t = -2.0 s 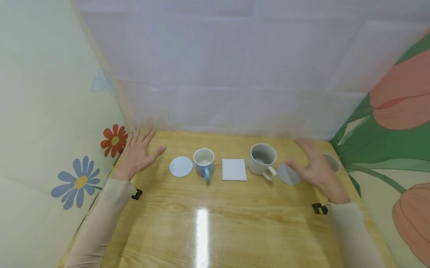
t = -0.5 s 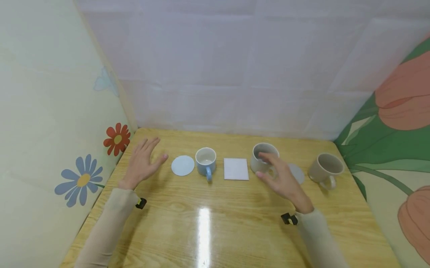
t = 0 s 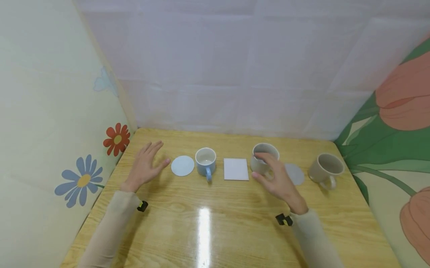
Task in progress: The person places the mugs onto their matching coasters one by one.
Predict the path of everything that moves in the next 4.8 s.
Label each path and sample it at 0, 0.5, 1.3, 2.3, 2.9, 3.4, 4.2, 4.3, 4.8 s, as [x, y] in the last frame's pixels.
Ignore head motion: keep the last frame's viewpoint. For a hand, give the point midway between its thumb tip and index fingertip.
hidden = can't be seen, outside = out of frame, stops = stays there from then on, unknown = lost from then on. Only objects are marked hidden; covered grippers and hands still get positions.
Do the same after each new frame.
left hand: [168, 152] [170, 155] [174, 161] [178, 165] stops
right hand: [258, 165] [248, 168] [237, 173] [226, 174] [221, 176] [216, 177] [209, 180] stops

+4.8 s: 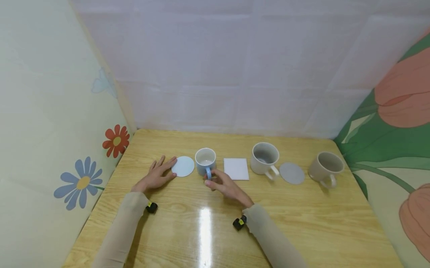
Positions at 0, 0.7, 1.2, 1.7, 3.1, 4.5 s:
small blue mug: [206, 162] [205, 162] [206, 162] [205, 162] [204, 158] [200, 155]
right hand: [208, 181] [207, 178] [207, 179] [207, 179] [208, 175] [205, 172]

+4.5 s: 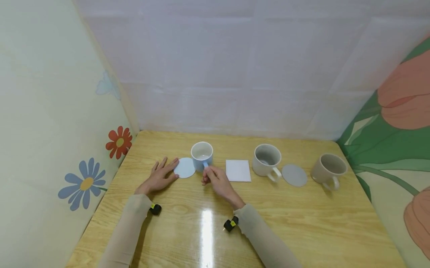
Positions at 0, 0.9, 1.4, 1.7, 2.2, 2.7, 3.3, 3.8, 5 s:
small blue mug: [202, 156] [198, 155] [196, 155] [194, 155] [191, 155] [187, 155] [185, 154] [184, 156] [183, 159]
right hand: [207, 174] [204, 173] [201, 172] [199, 173] [197, 173] [192, 172] [190, 172] [189, 174] [188, 175]

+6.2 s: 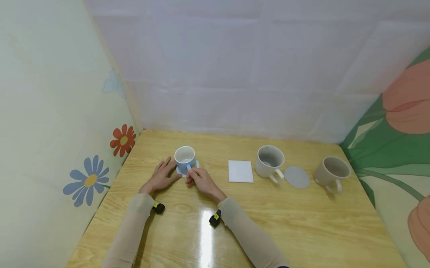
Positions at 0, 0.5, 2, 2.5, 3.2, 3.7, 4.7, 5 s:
left hand: [183, 168] [184, 168] [172, 164] [175, 161] [185, 161] [192, 160] [212, 160] [217, 160]
right hand: [189, 176] [189, 176] [201, 177] [211, 179] [227, 179] [240, 177] [270, 170] [276, 170]

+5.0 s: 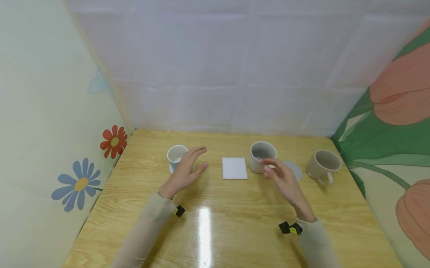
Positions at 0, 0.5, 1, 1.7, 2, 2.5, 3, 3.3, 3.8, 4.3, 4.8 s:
left hand: [210, 158] [215, 159] [219, 160] [224, 163] [226, 164] [228, 165] [228, 166] stops
right hand: [269, 166] [279, 166] [283, 167] [285, 167] [282, 168] [278, 171] [274, 172] [273, 171] [273, 171] [276, 172] [277, 171]

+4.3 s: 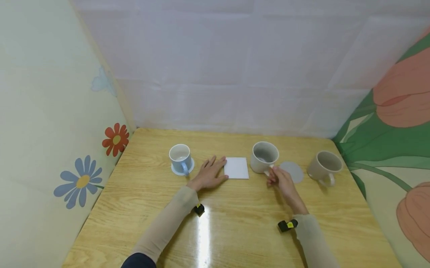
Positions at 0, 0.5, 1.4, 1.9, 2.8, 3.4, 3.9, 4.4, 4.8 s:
large white mug: [264, 158] [264, 157] [267, 155] [268, 153] [266, 151] [263, 152] [259, 151] [257, 151] [255, 152]

